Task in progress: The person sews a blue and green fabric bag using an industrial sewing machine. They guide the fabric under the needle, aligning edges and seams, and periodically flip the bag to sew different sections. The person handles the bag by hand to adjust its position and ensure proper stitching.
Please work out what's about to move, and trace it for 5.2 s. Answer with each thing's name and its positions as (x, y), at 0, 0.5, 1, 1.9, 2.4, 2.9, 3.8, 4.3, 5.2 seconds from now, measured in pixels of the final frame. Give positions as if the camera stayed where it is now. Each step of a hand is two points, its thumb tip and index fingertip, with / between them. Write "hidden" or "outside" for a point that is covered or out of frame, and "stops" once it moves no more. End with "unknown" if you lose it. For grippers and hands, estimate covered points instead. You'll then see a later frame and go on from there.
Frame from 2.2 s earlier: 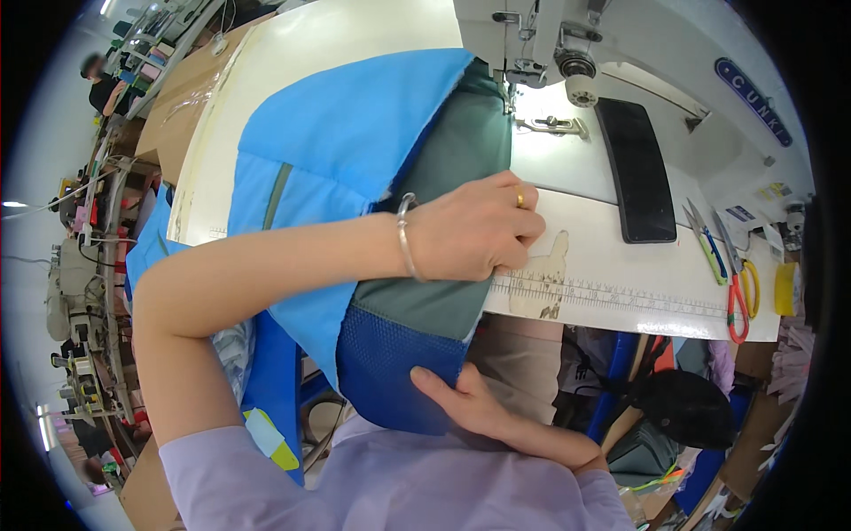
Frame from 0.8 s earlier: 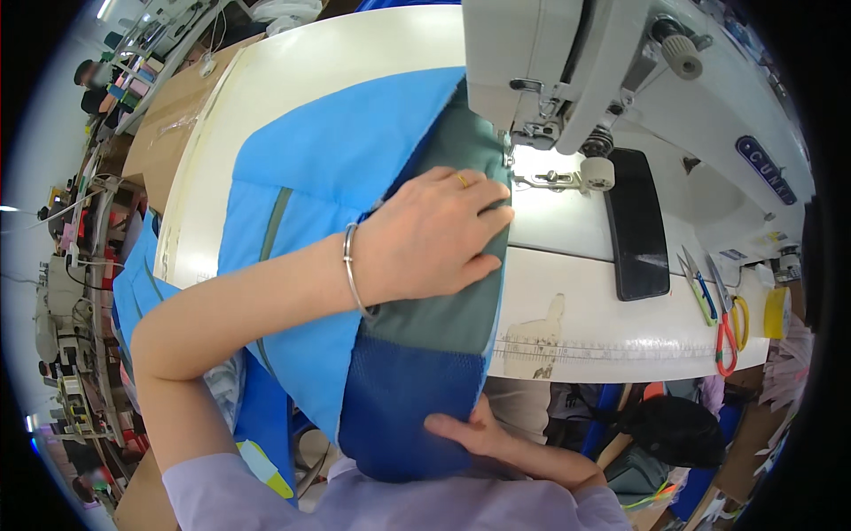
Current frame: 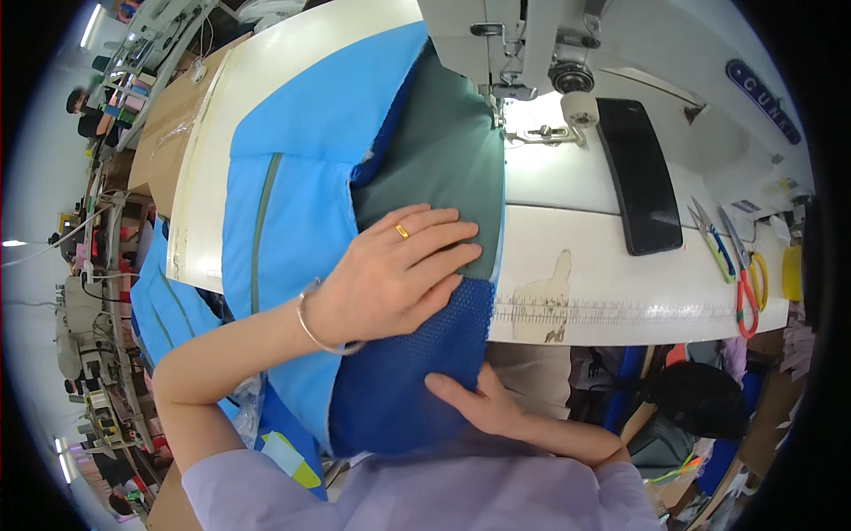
blue and green fabric bag: (366, 232) (363, 229) (367, 227) (366, 200) (375, 208) (376, 209) (375, 198) (363, 224) (353, 206)
left hand: (447, 281)/(473, 252) (437, 267)/(469, 247) (439, 269)/(486, 248) (465, 208)/(497, 197) (464, 275)/(500, 206) (469, 268)/(502, 207) (484, 224)/(512, 160) (363, 379)/(379, 288) (409, 316)/(464, 273)
right hand: (425, 381)/(417, 363) (430, 383)/(421, 352) (430, 407)/(415, 393) (432, 376)/(437, 345) (426, 398)/(425, 349) (420, 395)/(414, 371) (421, 358)/(409, 369) (463, 370)/(474, 369) (450, 371)/(441, 349)

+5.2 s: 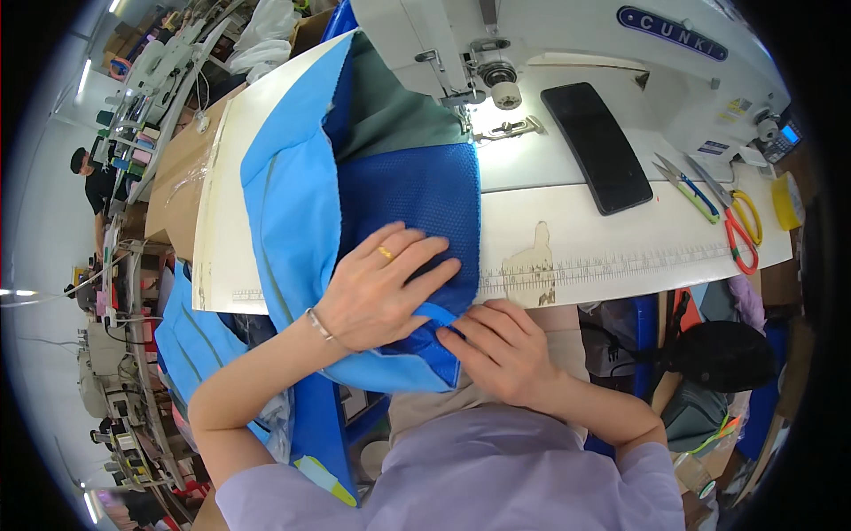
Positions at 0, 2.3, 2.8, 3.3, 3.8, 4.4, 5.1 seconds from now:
blue and green fabric bag: (359, 212) (366, 202) (365, 190) (365, 188) (365, 200) (363, 179) (395, 168)
left hand: (418, 301)/(458, 254) (471, 205)/(473, 166) (463, 190)/(467, 156) (427, 259)/(460, 226) (453, 278)/(473, 238) (468, 232)/(481, 196) (412, 190)/(444, 157)
right hand: (463, 351)/(451, 329) (502, 275)/(495, 248) (502, 257)/(491, 231) (490, 296)/(480, 263) (491, 305)/(481, 275) (493, 268)/(480, 238) (467, 310)/(455, 269)

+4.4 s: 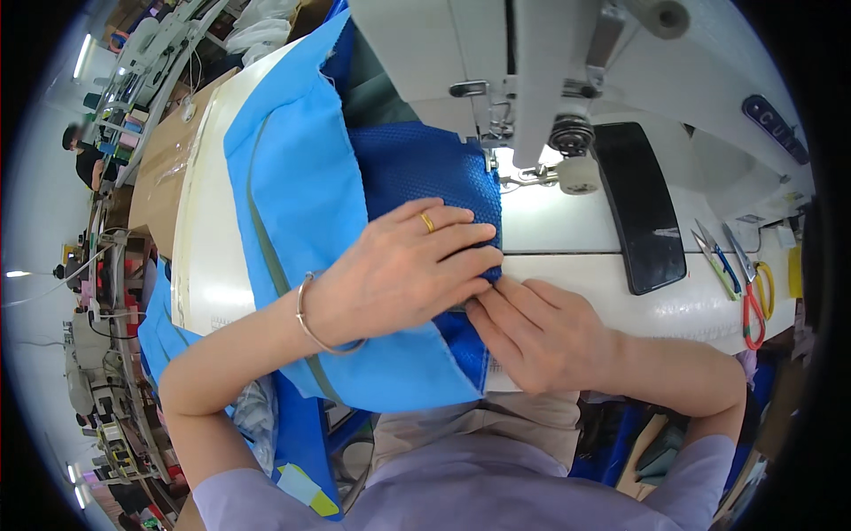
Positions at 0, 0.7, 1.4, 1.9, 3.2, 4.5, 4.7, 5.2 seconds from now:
blue and green fabric bag: (352, 219) (393, 226) (371, 216) (363, 210) (351, 199) (361, 218) (359, 214) (359, 201)
left hand: (473, 292)/(493, 253) (412, 248)/(458, 217) (411, 253)/(413, 235) (419, 253)/(420, 238) (419, 246)/(420, 234) (447, 289)/(481, 257) (448, 293)/(481, 261) (456, 274)/(486, 242)
right hand: (498, 335)/(487, 303) (465, 391)/(457, 351) (498, 273)/(497, 246) (503, 269)/(509, 265) (490, 265)/(493, 250) (499, 360)/(494, 336) (501, 356)/(501, 334) (504, 339)/(492, 308)

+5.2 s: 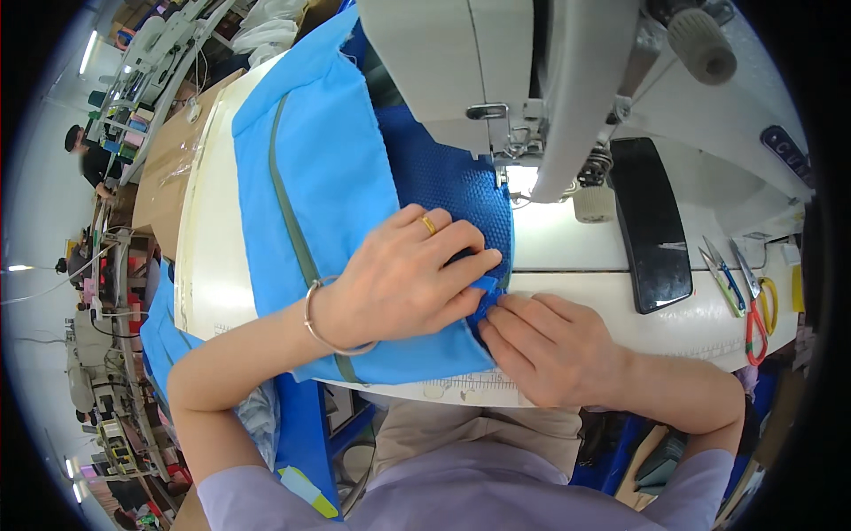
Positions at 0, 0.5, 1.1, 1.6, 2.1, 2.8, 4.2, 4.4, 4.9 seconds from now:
blue and green fabric bag: (366, 212) (364, 190) (358, 186) (360, 185) (362, 197) (360, 197) (359, 171) (363, 167) (357, 160)
left hand: (462, 288)/(494, 256) (459, 233)/(492, 205) (450, 230)/(475, 205) (468, 232)/(489, 212) (448, 232)/(478, 223) (440, 235)/(479, 228) (467, 201)/(486, 190) (467, 201)/(483, 194) (465, 186)/(483, 179)
right hand: (509, 353)/(498, 323) (510, 319)/(499, 291) (511, 323)/(500, 292) (509, 318)/(501, 291) (507, 320)/(502, 296) (504, 319)/(501, 296) (519, 282)/(511, 251) (520, 281)/(511, 248) (524, 260)/(511, 228)

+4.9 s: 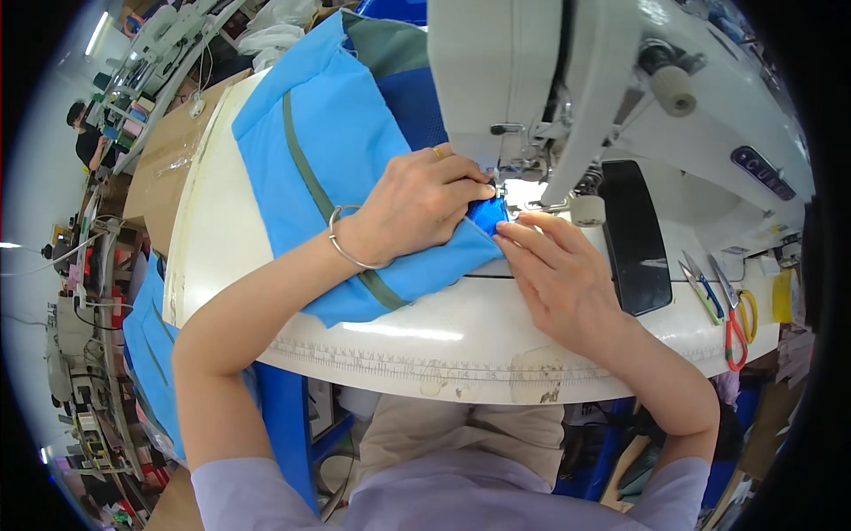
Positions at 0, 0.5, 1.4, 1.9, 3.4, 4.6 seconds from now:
blue and green fabric bag: (366, 166) (363, 158) (358, 164) (353, 159) (242, 293) (213, 366)
left hand: (464, 198)/(481, 192) (459, 190)/(480, 185) (467, 200)/(493, 193) (474, 199)/(491, 193) (201, 215)/(203, 200) (316, 434)/(330, 426)
right hand: (516, 269)/(505, 238) (577, 179)/(582, 161) (505, 274)/(505, 246) (506, 283)/(500, 253) (366, 253)/(368, 203) (351, 408)/(355, 398)

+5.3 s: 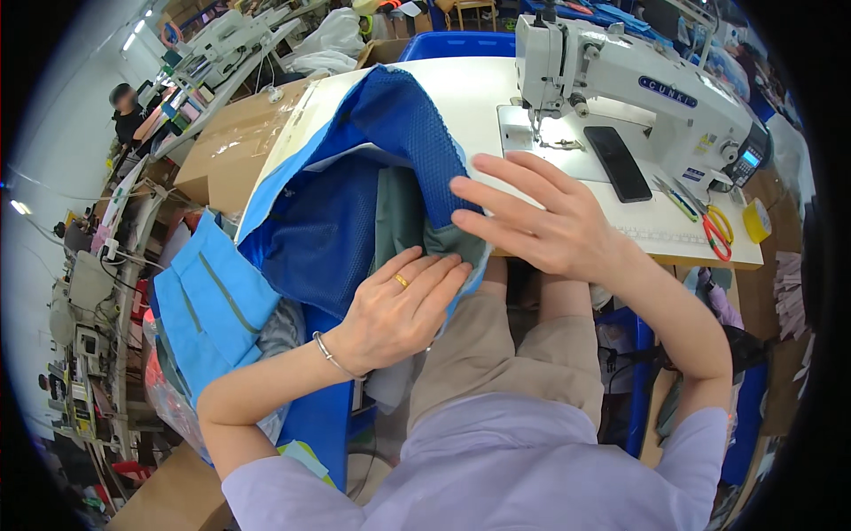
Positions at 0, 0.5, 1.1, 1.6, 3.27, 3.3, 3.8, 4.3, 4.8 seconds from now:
blue and green fabric bag: (359, 206) (292, 213) (420, 216) (451, 213) (461, 190) (461, 190) (459, 188) (452, 198) (419, 205)
left hand: (433, 293)/(461, 268) (223, 294)/(247, 274) (481, 113)/(483, 111) (517, 147)/(515, 145) (520, 178)/(539, 163) (519, 179)/(539, 164) (515, 164)/(533, 153) (520, 168)/(532, 159) (438, 111)/(444, 107)
right hand: (498, 223)/(470, 210) (368, 220)/(355, 203) (489, 232)/(496, 253) (541, 203)/(529, 181) (556, 197)/(546, 171) (556, 197)/(546, 171) (556, 190)/(547, 160) (562, 192)/(546, 164) (560, 174)/(544, 156)

